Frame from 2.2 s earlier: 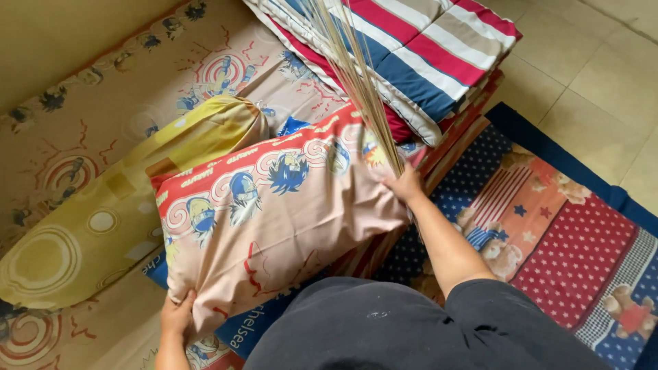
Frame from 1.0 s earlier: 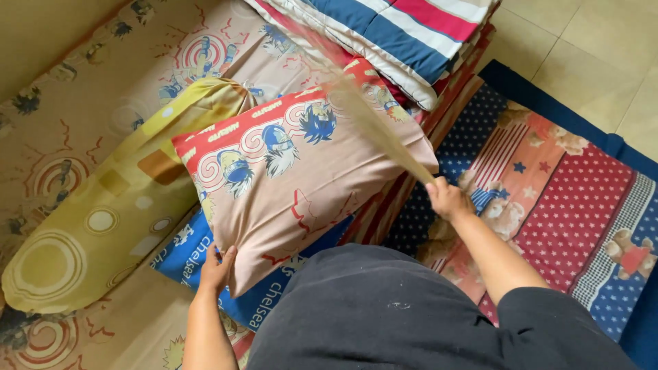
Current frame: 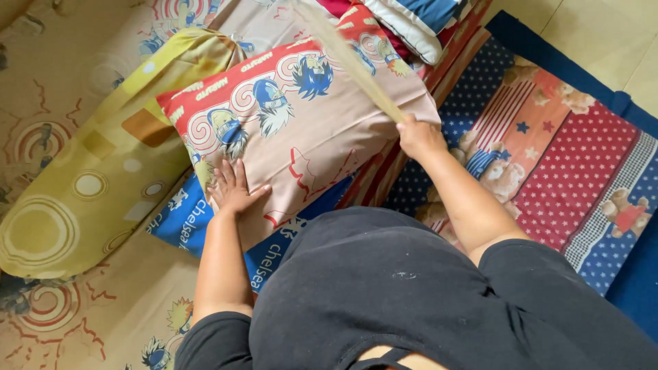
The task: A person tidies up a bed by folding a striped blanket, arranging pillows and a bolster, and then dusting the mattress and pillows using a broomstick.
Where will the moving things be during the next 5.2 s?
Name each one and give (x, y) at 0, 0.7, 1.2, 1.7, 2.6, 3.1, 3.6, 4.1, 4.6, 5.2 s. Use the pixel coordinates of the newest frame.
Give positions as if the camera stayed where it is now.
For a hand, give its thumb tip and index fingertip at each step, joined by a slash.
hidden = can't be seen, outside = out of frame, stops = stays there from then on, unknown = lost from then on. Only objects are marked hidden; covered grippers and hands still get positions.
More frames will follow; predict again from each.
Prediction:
pink and red Naruto pillow: (298, 123) (297, 123) (297, 121) (298, 123) (299, 139) (305, 136) (302, 138) (302, 143) (303, 140) (305, 118)
bundled stick broom: (355, 67) (348, 75) (363, 67) (356, 67) (376, 101) (285, 97) (255, 98) (261, 99) (287, 111) (338, 98)
left hand: (271, 187)/(240, 161) (267, 187)/(240, 162) (266, 185)/(239, 160) (265, 182)/(238, 158) (262, 204)/(238, 181) (247, 229)/(220, 214) (234, 251)/(232, 244) (227, 253)/(227, 243) (247, 213)/(243, 196) (287, 181)/(263, 155)
right hand: (394, 129)/(404, 125) (393, 134)/(408, 136) (394, 129)/(409, 133) (396, 137)/(412, 139) (445, 139)/(445, 133) (357, 146)/(367, 145) (321, 139)/(332, 132) (326, 145)/(333, 136) (369, 162)/(380, 154) (400, 160)/(411, 158)

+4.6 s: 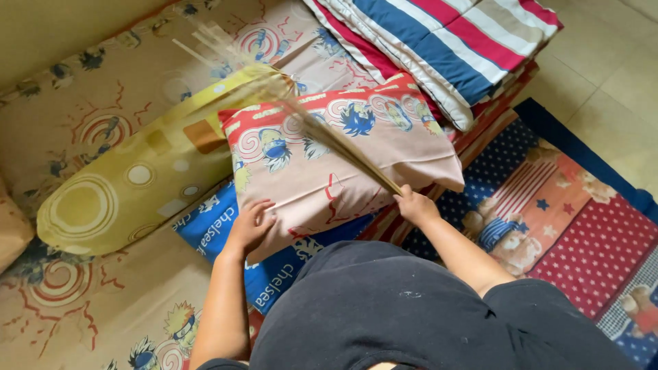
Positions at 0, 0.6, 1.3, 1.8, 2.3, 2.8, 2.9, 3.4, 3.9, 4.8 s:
pink and red Naruto pillow: (339, 164) (344, 148) (342, 150) (339, 153) (340, 156) (341, 153) (340, 154) (342, 159) (341, 159) (333, 164)
bundled stick broom: (329, 139) (376, 137) (423, 135) (395, 123) (396, 134) (410, 139) (436, 135) (329, 145) (322, 122) (238, 138)
left hand: (275, 220)/(274, 204) (317, 199)/(299, 172) (314, 201)/(295, 173) (311, 202)/(292, 174) (312, 202)/(293, 174) (312, 202)/(293, 174) (313, 202)/(293, 173) (304, 213)/(287, 184) (265, 253)/(263, 268) (247, 262)/(253, 275)
right hand: (394, 198)/(405, 193) (423, 202)/(433, 203) (440, 207)/(452, 208) (443, 174)/(437, 162) (449, 180)/(445, 167) (458, 193)/(455, 179) (468, 193)/(468, 178) (396, 203)/(392, 187) (369, 180)/(380, 179) (328, 183)/(337, 181)

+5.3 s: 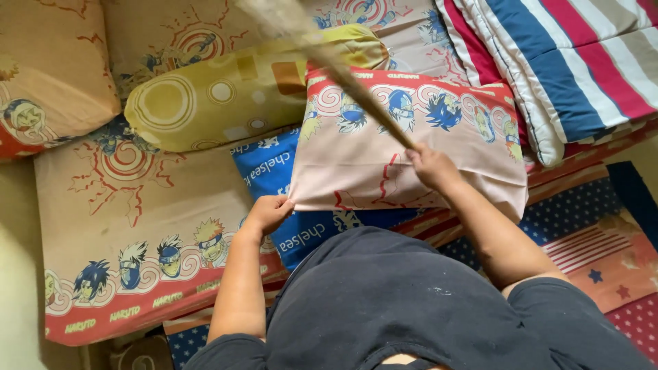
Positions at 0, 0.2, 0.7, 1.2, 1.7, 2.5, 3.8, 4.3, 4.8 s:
bundled stick broom: (347, 82) (389, 81) (404, 80) (387, 68) (329, 167) (396, 115) (452, 135) (460, 119) (507, 91)
left hand: (292, 203)/(290, 214) (291, 206)/(292, 215) (291, 207)/(287, 215) (293, 203)/(286, 209) (293, 201)/(289, 206) (348, 179)/(347, 163) (348, 186)/(344, 152) (336, 169)/(334, 148) (347, 139)/(336, 125)
right hand: (408, 154)/(414, 154) (420, 143)/(430, 143) (436, 137)/(442, 130) (441, 160)/(447, 153) (396, 199)/(402, 191) (442, 180)/(452, 192) (473, 204)/(484, 213) (473, 208)/(489, 209) (501, 182)/(514, 182)

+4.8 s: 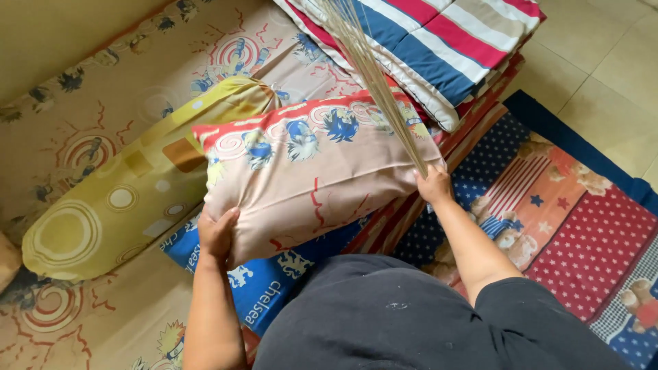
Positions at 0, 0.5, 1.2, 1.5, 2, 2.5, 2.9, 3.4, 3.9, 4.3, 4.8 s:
pink and red Naruto pillow: (317, 173) (296, 205) (247, 164) (252, 189) (244, 183) (249, 183) (251, 184) (251, 185) (260, 178) (260, 182) (259, 187)
bundled stick broom: (380, 92) (388, 100) (401, 30) (273, 79) (322, 113) (301, 126) (282, 130) (295, 110) (197, 217) (191, 169) (187, 197)
left hand: (245, 209)/(230, 198) (215, 284)/(204, 278) (126, 238)/(117, 262) (195, 287)/(175, 288) (233, 255)/(207, 238) (233, 256)/(207, 238) (233, 252)/(210, 235) (230, 256)/(207, 239) (223, 303)/(216, 310) (202, 317)/(208, 322) (206, 323)/(210, 328)
right hand: (413, 172)/(424, 167) (394, 171)/(414, 159) (382, 82)/(398, 74) (325, 139)/(325, 121) (370, 163)/(367, 149) (358, 182)/(355, 164) (354, 191)/(361, 184) (342, 180)/(355, 180) (292, 236)/(301, 227) (276, 212)/(290, 205) (275, 227)/(287, 218)

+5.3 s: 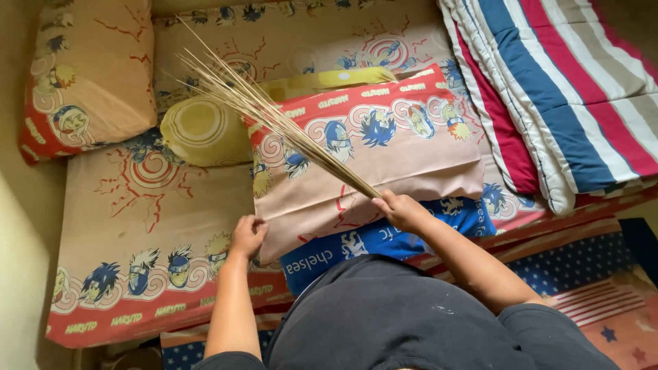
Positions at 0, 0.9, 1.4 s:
bundled stick broom: (308, 147) (413, 128) (425, 126)
left hand: (271, 226)/(266, 222) (337, 205)/(325, 174) (337, 205)/(326, 174)
right hand: (374, 203)/(383, 205) (452, 191)/(463, 199) (466, 188)/(476, 198)

